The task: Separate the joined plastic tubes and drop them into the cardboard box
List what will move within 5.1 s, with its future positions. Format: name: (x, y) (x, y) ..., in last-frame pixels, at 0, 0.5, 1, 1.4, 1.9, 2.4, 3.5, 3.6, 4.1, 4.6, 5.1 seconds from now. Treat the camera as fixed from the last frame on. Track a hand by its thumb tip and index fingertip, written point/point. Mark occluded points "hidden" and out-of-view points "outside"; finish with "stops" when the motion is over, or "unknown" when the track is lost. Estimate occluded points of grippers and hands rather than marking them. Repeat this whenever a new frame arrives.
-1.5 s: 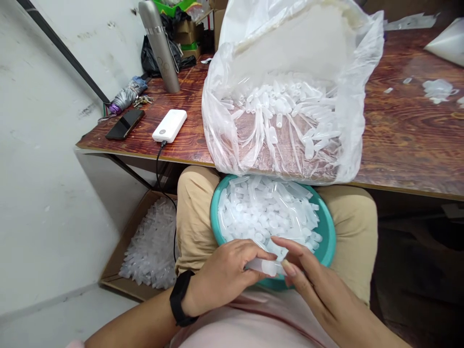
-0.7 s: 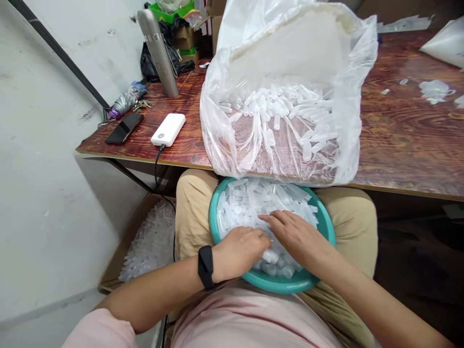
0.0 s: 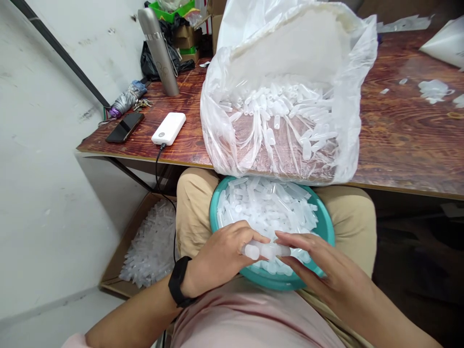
bunch of translucent plastic tubes: (261, 251) (264, 263) (262, 261) (254, 234) (245, 206) (234, 217) (249, 240) (249, 240) (240, 205) (264, 203) (259, 244)
left hand: (266, 254)/(267, 244) (262, 258)/(270, 251) (257, 252)/(267, 253) (244, 197)/(254, 200) (264, 214)/(259, 206) (253, 215)/(244, 209) (269, 241)/(260, 233) (269, 241)/(261, 233) (264, 212)/(258, 205) (258, 205)/(261, 201) (266, 245)/(269, 237)
right hand: (287, 257)/(274, 236) (286, 262)/(276, 234) (282, 259)/(271, 242) (280, 227)/(266, 219) (281, 224)/(272, 217) (272, 237)/(275, 226) (282, 245)/(272, 226) (282, 245)/(273, 224) (283, 228)/(278, 208) (277, 226)/(265, 218) (284, 246)/(275, 233)

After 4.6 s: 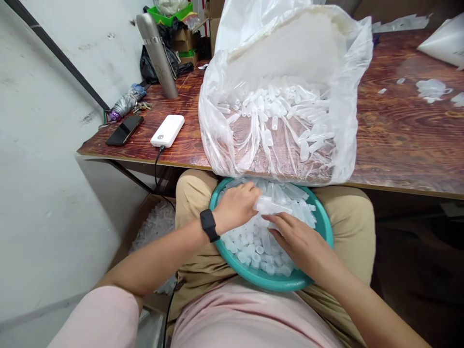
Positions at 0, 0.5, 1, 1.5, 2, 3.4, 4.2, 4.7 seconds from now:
bunch of translucent plastic tubes: (262, 204) (257, 245) (266, 262) (266, 271) (249, 276) hidden hidden hidden
bunch of translucent plastic tubes: hidden hidden hidden hidden hidden (266, 221) (275, 256) (276, 255)
left hand: (256, 207)/(259, 203) (263, 246)/(267, 239) (263, 249)/(269, 244) (270, 259)/(271, 255) (249, 261)/(252, 257) (268, 228)/(269, 215) (274, 262)/(274, 249) (276, 263)/(274, 257)
right hand: (275, 227)/(263, 219) (281, 247)/(272, 234) (285, 259)/(273, 232) (283, 264)/(273, 238) (266, 260)/(256, 245) (298, 230)/(288, 219) (288, 263)/(277, 235) (287, 257)/(274, 245)

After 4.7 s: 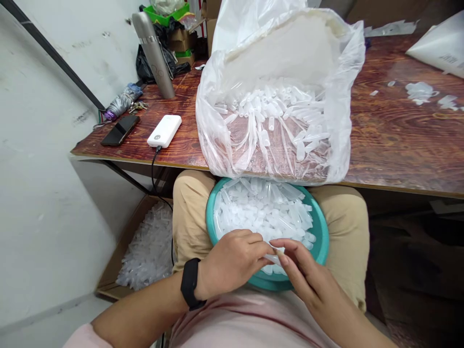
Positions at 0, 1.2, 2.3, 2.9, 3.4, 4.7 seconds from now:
bunch of translucent plastic tubes: (273, 254) hidden (255, 220) (259, 224) (271, 232) (286, 240)
left hand: (273, 262)/(272, 256) (262, 236)/(259, 229) (260, 219)/(269, 223) (261, 221)/(271, 226) (284, 239)/(282, 248) (283, 243)/(284, 236)
right hand: (284, 256)/(271, 244) (293, 231)/(286, 218) (289, 241)/(287, 216) (292, 240)/(281, 220) (278, 238)/(283, 206) (310, 237)/(300, 224)

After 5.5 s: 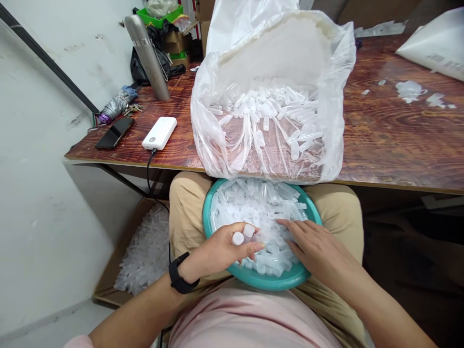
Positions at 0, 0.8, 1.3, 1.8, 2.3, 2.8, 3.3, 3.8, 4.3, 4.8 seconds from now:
bunch of translucent plastic tubes: (244, 235) (247, 242) (259, 253) (268, 265) (274, 268) (281, 254) (281, 238) (238, 219) (254, 261) (266, 272)
left hand: (266, 245)/(260, 240) (271, 252)/(268, 244) (272, 257)/(269, 246) (285, 278)/(271, 269) (276, 271)/(274, 269) (278, 259)/(277, 246) (283, 250)/(277, 239) (267, 226)/(256, 221) (262, 261)/(264, 253) (269, 271)/(272, 262)
right hand: (289, 235)/(276, 221) (282, 240)/(272, 222) (284, 255)/(273, 237) (293, 273)/(279, 245) (288, 273)/(276, 252) (280, 233)/(265, 222) (298, 226)/(284, 211) (289, 235)/(280, 217) (291, 268)/(272, 249) (289, 273)/(278, 246)

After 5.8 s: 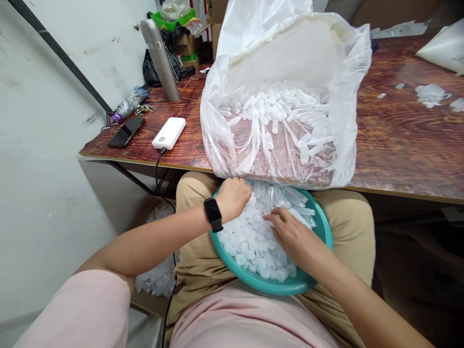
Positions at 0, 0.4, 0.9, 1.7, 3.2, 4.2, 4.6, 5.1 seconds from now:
bunch of translucent plastic tubes: (248, 200) (239, 203) (224, 207) (221, 221) (174, 236) hidden hidden hidden
translucent plastic tube: hidden hidden hidden hidden hidden hidden (252, 241) (262, 258)
left hand: (240, 195)/(244, 197) (239, 205)/(247, 205) (249, 216)/(242, 204) (243, 223)/(233, 213) (189, 227)/(182, 223) (244, 214)/(249, 201) (263, 249)/(264, 241) (268, 264)/(266, 258)
right hand: (277, 226)/(263, 218) (268, 233)/(261, 230) (268, 236)/(259, 235) (268, 243)/(256, 241) (254, 256)/(247, 230) (264, 235)/(255, 230) (270, 240)/(258, 228) (276, 261)/(264, 246)

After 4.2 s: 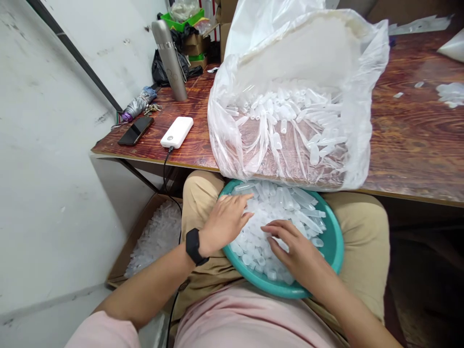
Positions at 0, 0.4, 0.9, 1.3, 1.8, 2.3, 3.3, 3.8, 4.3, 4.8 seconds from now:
translucent plastic tube: hidden (260, 241) (269, 258) (267, 251) (242, 236) (249, 238) (260, 250) (265, 255) (270, 255) (271, 242)
left hand: (251, 214)/(256, 200) (271, 249)/(271, 242) (276, 265)/(273, 259) (276, 260)/(272, 254) (256, 240)/(254, 231) (255, 244)/(254, 235) (266, 256)/(266, 244) (268, 262)/(268, 255) (274, 266)/(273, 257) (268, 246)/(266, 246)
right hand: (271, 235)/(261, 230) (278, 241)/(266, 228) (285, 262)/(272, 246) (282, 259)/(269, 238) (284, 236)/(275, 224) (271, 237)/(255, 226) (285, 262)/(271, 244) (285, 267)/(271, 244) (286, 265)/(275, 237) (280, 237)/(269, 233)

